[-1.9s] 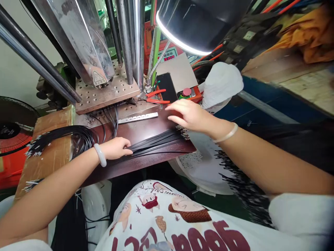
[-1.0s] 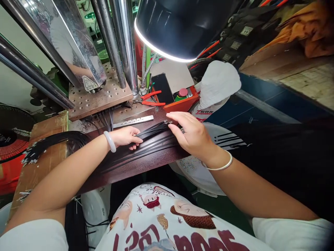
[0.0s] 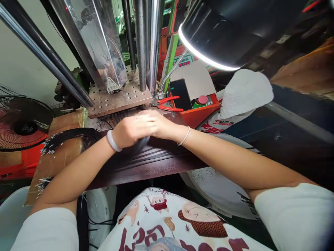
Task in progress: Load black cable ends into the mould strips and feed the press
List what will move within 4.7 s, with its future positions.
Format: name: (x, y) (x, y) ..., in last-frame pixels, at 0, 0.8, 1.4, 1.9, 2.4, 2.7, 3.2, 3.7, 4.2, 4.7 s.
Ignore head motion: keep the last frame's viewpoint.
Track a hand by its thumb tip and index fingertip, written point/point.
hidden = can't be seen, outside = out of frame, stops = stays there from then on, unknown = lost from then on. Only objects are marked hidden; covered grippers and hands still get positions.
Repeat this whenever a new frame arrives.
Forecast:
slotted metal mould strip: (149, 124) (149, 124) (149, 124) (146, 133) (143, 143) (143, 143) (141, 144) (144, 143) stops
small bunch of black cables: (137, 147) (130, 131) (149, 159) (150, 162) (149, 159) (149, 161) (149, 160) (153, 162) stops
left hand: (150, 131)/(155, 129) (141, 125)/(142, 124) (140, 139)/(144, 142) (141, 145)/(146, 146) (135, 141)/(139, 143) (136, 142)/(140, 145) (127, 140)/(129, 132) (80, 131)/(79, 128) (85, 131)/(85, 128) (86, 131)/(86, 129)
right hand: (143, 128)/(139, 123) (147, 132)/(149, 136) (150, 140)/(148, 143) (150, 143)/(149, 148) (153, 140)/(152, 143) (153, 139)/(152, 142) (154, 139)/(152, 142) (179, 137)/(178, 139) (161, 136)/(161, 137) (159, 137)/(157, 140)

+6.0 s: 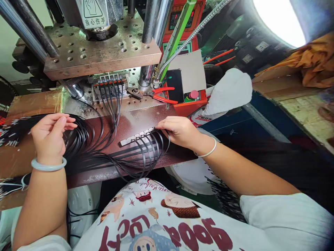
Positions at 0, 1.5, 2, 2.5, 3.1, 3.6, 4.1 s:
slotted metal mould strip: (141, 135) (141, 135) (141, 135) (141, 135) (139, 132) (109, 87) (108, 88)
slotted metal mould strip: (110, 83) hidden (109, 97) (127, 103) stops
small bunch of black cables: (148, 156) (148, 156) (148, 156) (148, 156) (146, 154) (117, 121) (112, 120)
small bunch of black cables: (112, 108) hidden (123, 119) (103, 118) outside hidden hidden

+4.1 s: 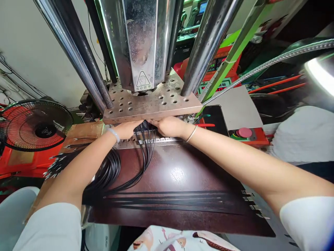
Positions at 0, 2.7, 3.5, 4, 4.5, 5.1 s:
large tied bundle of black cables: hidden outside (141, 239) (167, 231) outside (64, 196)
left hand: (131, 128)/(143, 119) outside unknown
right hand: (158, 123)/(149, 118) (170, 207)/(169, 187) outside unknown

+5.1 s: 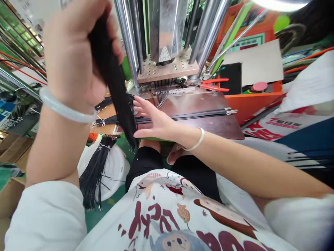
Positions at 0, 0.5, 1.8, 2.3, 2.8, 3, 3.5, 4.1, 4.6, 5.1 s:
slotted metal mould strip: (180, 91) (180, 91) (180, 91) (180, 91) (180, 91) (180, 91) (170, 90) (186, 92) stops
large tied bundle of black cables: (116, 84) (143, 124) (154, 107) (159, 108) stops
small bunch of black cables: hidden hidden hidden hidden hidden hidden hidden hidden (183, 97) (199, 93)
left hand: (79, 12)/(109, 18) (76, 106)/(87, 105) (190, 121)/(186, 100) (190, 116)/(193, 95) (190, 119)/(186, 99) (190, 126)/(190, 104) (181, 126)/(178, 107) (170, 105)/(170, 104) (177, 103)/(169, 105) (198, 97)/(185, 102)
right hand: (134, 136)/(132, 102) (210, 141)/(207, 138) (246, 153)/(245, 156) unknown

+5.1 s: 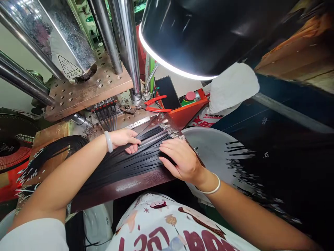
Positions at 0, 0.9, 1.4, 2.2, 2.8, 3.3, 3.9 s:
slotted metal mould strip: (136, 124) (136, 124) (136, 124) (136, 124) hidden hidden (139, 142)
small bunch of black cables: (146, 135) (144, 133) (112, 154) (109, 139) (130, 147) (134, 160) (137, 160)
left hand: (148, 144)/(138, 145) (145, 142)/(139, 143) (123, 138)/(129, 135) (122, 129)/(124, 128) (125, 139)/(130, 140) (126, 145)/(133, 144) (126, 146)/(133, 146)
right hand: (161, 157)/(157, 150) (157, 141)/(146, 132) unknown

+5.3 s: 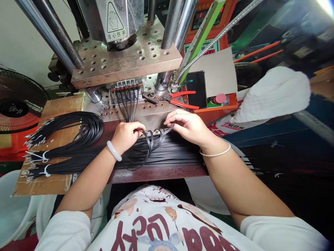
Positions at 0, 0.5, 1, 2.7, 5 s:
slotted metal mould strip: (127, 88) (127, 88) (127, 88) (136, 101) (140, 109)
slotted metal mould strip: (153, 132) (153, 132) (146, 133) (150, 133) (128, 92)
small bunch of black cables: (128, 108) (128, 108) (128, 108) (142, 118) hidden
small bunch of black cables: (150, 146) (152, 146) (148, 145) (156, 152) (125, 114)
left hand: (138, 131)/(145, 131) (138, 134)/(144, 133) (136, 123)/(139, 124) (120, 104)/(120, 102) unknown
right hand: (168, 125)/(165, 127) (167, 127)/(165, 129) (161, 132)/(157, 131) (145, 87)/(144, 92) (142, 76)/(135, 78)

